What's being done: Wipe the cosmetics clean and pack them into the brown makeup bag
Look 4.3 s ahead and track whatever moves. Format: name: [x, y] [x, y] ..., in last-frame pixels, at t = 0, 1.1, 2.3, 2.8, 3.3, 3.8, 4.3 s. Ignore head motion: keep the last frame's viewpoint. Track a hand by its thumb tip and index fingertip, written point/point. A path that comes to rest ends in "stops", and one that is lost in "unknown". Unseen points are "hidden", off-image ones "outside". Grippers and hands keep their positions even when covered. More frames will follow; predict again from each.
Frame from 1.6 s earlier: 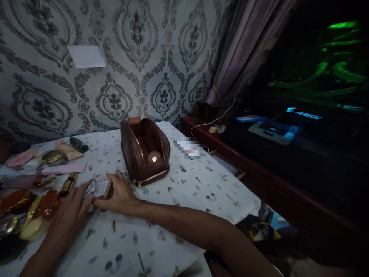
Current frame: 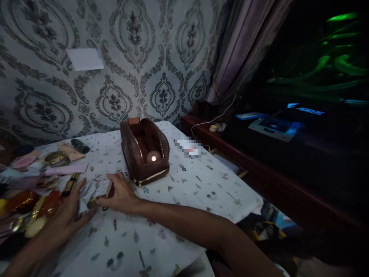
square gold compact with glittery silver lid: [103, 189] [113, 177] [91, 182] [97, 187] [96, 186] [112, 179] [113, 180]
white wet wipe: [86, 197] [84, 188] hidden hidden hidden [103, 194] [90, 184]
left hand: [92, 204]/[87, 178] [90, 186]/[87, 179] [101, 184]/[93, 177] [99, 183]/[97, 178] [101, 187]/[94, 180] [105, 172]/[108, 173] [82, 176]/[89, 171]
right hand: [98, 202]/[105, 173] [113, 165]/[104, 179] unknown

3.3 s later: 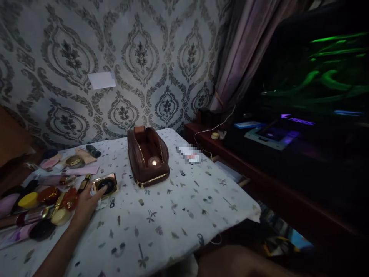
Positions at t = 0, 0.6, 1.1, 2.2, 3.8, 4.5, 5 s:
square gold compact with glittery silver lid: [105, 185] [118, 180] [118, 180] [113, 199] [125, 191] [112, 193] [119, 184]
white wet wipe: hidden [111, 192] [101, 183] [114, 188] [118, 181] [96, 188] [103, 202]
left hand: [110, 185]/[104, 180] [114, 173]/[116, 174] [96, 176]/[101, 172] [112, 180]/[117, 183] [117, 190]/[124, 180] [92, 172]/[96, 178] [106, 176]/[115, 180]
right hand: outside [117, 179]/[117, 176] [120, 177]/[119, 178] [108, 200]/[116, 198] [120, 178]/[116, 196] [116, 184]/[106, 191] [123, 175]/[112, 181]

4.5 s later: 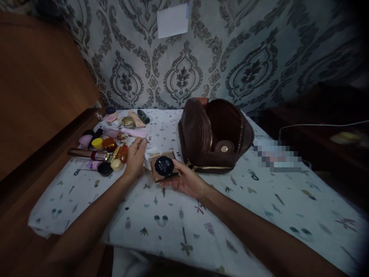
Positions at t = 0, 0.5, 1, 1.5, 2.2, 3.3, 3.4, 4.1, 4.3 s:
square gold compact with glittery silver lid: [164, 166] [170, 159] [164, 156] [164, 156] [163, 160] [164, 157] [164, 156] [163, 155] [162, 154]
white wet wipe: [148, 155] [154, 172] [150, 170] [148, 173] stops
left hand: [147, 138]/[149, 145] [162, 147]/[167, 154] [157, 151]/[160, 151] [157, 159]/[159, 154] [153, 154]/[158, 149] [153, 155]/[155, 153] [153, 156]/[155, 152] [152, 155]/[154, 147] [151, 155]/[153, 146]
right hand: [169, 158]/[158, 162] [176, 152]/[163, 154] [174, 151]/[163, 160] [176, 150]/[166, 159] [170, 161]/[168, 152] [169, 162]/[169, 151] [170, 161]/[168, 152] [169, 160]/[166, 154] [168, 161]/[167, 161]

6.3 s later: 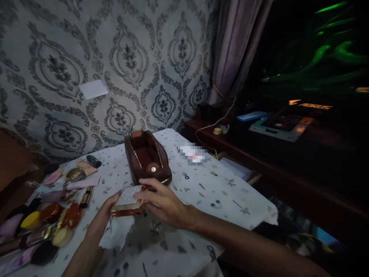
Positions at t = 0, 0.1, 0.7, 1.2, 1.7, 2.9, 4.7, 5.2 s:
square gold compact with glittery silver lid: [128, 199] [132, 196] [139, 199] [140, 182] [140, 179] [139, 153] hidden hidden
white wet wipe: [117, 229] [121, 227] [122, 195] [127, 210] [128, 213] [106, 233] hidden hidden
left hand: [124, 197]/[126, 194] [125, 192]/[129, 188] [120, 179]/[121, 174] [125, 209]/[120, 188] [125, 222]/[120, 203] [102, 228]/[113, 225] [126, 220]/[129, 219] [126, 220]/[129, 218]
right hand: [147, 203]/[133, 197] [150, 201]/[138, 191] [145, 202]/[144, 187] [138, 195]/[148, 185] [135, 192]/[144, 182] [136, 160]/[142, 157] unknown

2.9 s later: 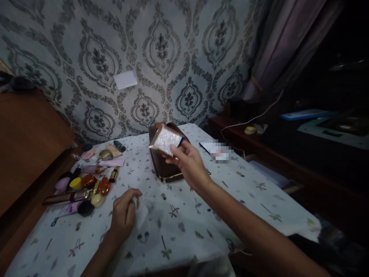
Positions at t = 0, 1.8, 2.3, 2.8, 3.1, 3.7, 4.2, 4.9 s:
white wet wipe: [135, 202] hidden hidden hidden hidden hidden hidden [36, 223]
left hand: [133, 198]/[141, 198] [148, 199]/[149, 199] [149, 198]/[150, 198] [149, 198]/[150, 198] [148, 197]/[150, 198] [148, 197]/[149, 200] [142, 195]/[142, 202] [40, 216]/[37, 216]

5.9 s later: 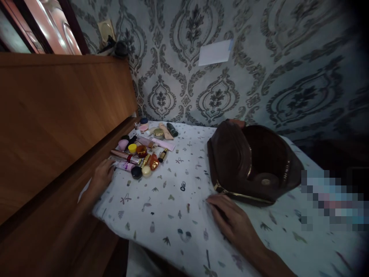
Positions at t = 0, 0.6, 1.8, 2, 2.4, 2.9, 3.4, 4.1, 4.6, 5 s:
left hand: [114, 167]/[118, 163] [130, 156]/[131, 156] [156, 152]/[160, 146] [157, 152]/[162, 146] [158, 152]/[162, 147] [157, 151]/[162, 147] [157, 152]/[162, 147] [157, 152]/[162, 146] [158, 151]/[162, 147] [144, 140]/[149, 136]
right hand: [213, 206]/[206, 202] [198, 195]/[191, 194] [185, 185]/[179, 185] stops

